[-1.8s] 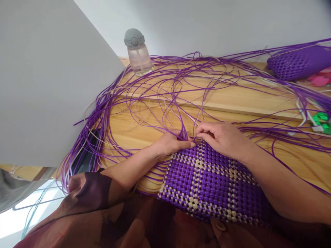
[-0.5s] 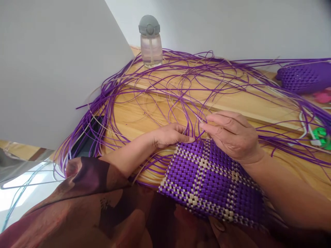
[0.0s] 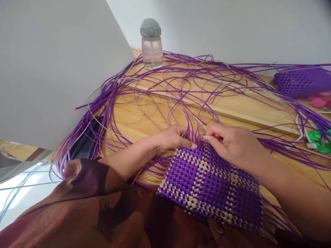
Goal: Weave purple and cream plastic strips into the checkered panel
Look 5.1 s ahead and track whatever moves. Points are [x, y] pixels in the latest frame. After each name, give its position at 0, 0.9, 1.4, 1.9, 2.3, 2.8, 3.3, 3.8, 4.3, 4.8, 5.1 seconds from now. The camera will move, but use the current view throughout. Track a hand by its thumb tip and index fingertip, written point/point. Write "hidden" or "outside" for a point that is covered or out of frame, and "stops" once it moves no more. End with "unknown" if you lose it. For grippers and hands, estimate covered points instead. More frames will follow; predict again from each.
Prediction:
long purple plastic strip: [203, 128] [200, 126] [201, 133] [201, 131] [201, 131] [200, 133] [201, 133] [200, 133] [212, 137] [197, 129] [199, 124]
left hand: [200, 150]/[198, 146] [204, 151]/[200, 145] [205, 149]/[200, 145] [205, 149]/[196, 139] [204, 147]/[198, 140] [202, 142]/[197, 141] [205, 141]/[199, 139] [203, 141]/[199, 140] [204, 143]/[199, 143] [205, 138]/[200, 140] [205, 142]/[201, 142]
right hand: [207, 137]/[208, 140] [199, 131]/[193, 132] [207, 140]/[204, 144] [205, 135]/[207, 139] [204, 137]/[202, 141] [202, 139]/[206, 145] [202, 139]/[208, 145] [206, 139]/[210, 145] [229, 167]/[214, 162] [201, 134]/[205, 140] [203, 125]/[201, 128]

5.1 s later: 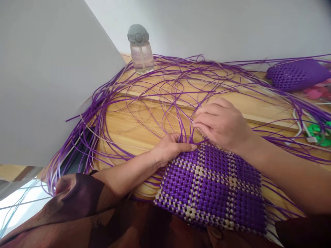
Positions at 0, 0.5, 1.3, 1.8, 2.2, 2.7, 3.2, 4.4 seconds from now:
purple and cream checkered woven panel: [211, 187] [210, 190] [210, 190] [210, 190] [210, 191] [208, 195] [209, 194] [210, 191]
long purple plastic strip: [192, 128] [204, 141] [191, 136] [192, 137] [190, 136] [181, 128] [192, 139] [190, 139]
left hand: [200, 147]/[197, 146] [200, 149]/[196, 147] [200, 150]/[194, 146] [201, 149]/[196, 146] [200, 152]/[195, 146] [196, 150]/[189, 147] [200, 150]/[192, 146] [201, 151]/[196, 145]
right hand: [197, 129]/[195, 132] [213, 162]/[209, 167] [193, 140]/[192, 142] [195, 138]/[195, 140] [193, 139]/[191, 138] [184, 139]/[184, 143] [195, 144]/[194, 141] [195, 140]/[192, 142]

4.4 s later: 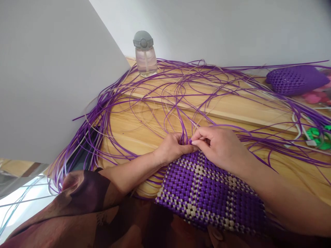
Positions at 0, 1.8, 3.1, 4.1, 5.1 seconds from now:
left hand: [202, 151]/[197, 146] [198, 148]/[191, 147] [199, 148]/[194, 149] [200, 151]/[194, 148] [197, 151]/[191, 142]

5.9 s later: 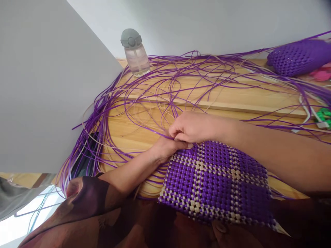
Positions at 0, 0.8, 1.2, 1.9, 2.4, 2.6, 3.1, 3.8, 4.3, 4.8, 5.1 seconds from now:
purple and cream checkered woven panel: [216, 182] [214, 178] [214, 179] [215, 180] [214, 182] [214, 181] [211, 180] [208, 181] [209, 185] [212, 187] [211, 183]
long purple plastic strip: [165, 136] [165, 131] [164, 130] [171, 121] [174, 123] [188, 136] [189, 145] [194, 153] [192, 154] [194, 153] [192, 149]
left hand: [195, 147]/[192, 136] [192, 139]/[189, 133] [192, 141]/[189, 132] [189, 143]/[191, 139] [189, 143]/[188, 137] [189, 144]/[187, 140] [189, 144]/[184, 141] [191, 144]/[188, 143] stops
right hand: [182, 137]/[184, 142] [179, 135]/[182, 138] [174, 133]/[179, 136] [174, 126]/[178, 131] [173, 122]/[176, 127] [185, 130]/[186, 131] [194, 153]/[194, 155] [197, 162]/[199, 167] [190, 159]/[196, 166] [191, 147]/[196, 156] [184, 132]/[190, 137]

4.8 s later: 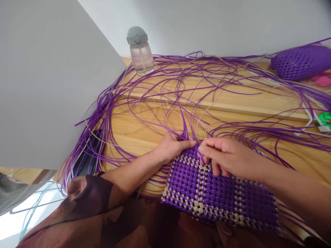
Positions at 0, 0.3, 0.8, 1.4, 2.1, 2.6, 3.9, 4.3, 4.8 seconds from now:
purple and cream checkered woven panel: [218, 186] [217, 183] [217, 179] stops
long purple plastic strip: [200, 153] [197, 149] [199, 97] [201, 106] [194, 126] [193, 125] [192, 129] [192, 124] [192, 126]
left hand: [200, 143]/[195, 144] [199, 143]/[195, 142] [199, 136]/[196, 142] [198, 150]/[197, 146] [198, 147]/[194, 142] [194, 140]/[192, 143] [192, 140]/[191, 141] [199, 143]/[195, 142] [191, 141]/[190, 147]
right hand: [197, 146]/[201, 156] [189, 131]/[195, 136] [198, 92]/[201, 96] [202, 100]/[202, 104] [192, 136]/[198, 139] [193, 132]/[195, 139] [193, 144]/[194, 145] [189, 132]/[196, 138] [196, 127]/[194, 132]

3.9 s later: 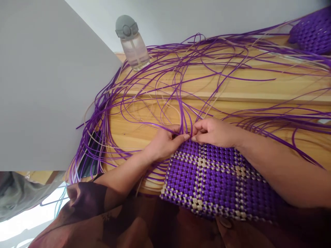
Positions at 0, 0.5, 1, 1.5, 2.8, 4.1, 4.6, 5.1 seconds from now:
purple and cream checkered woven panel: [218, 178] [219, 177] [218, 178] [216, 177] [214, 195] [243, 202] [243, 196] [244, 196]
long purple plastic strip: [191, 124] [191, 119] [190, 121] [187, 131] hidden [197, 136] [218, 126] [244, 113]
left hand: [191, 137]/[191, 137] [198, 139]/[195, 138] [190, 137]/[190, 144] [185, 127]/[184, 141] [192, 144]/[190, 143] [209, 157]/[211, 146] [217, 155]/[213, 149] [215, 153]/[210, 143]
right hand: [193, 140]/[194, 141] [188, 128]/[196, 134] [195, 121]/[194, 127] [193, 138]/[190, 140] [217, 217]/[210, 208] [203, 142]/[198, 139] unknown

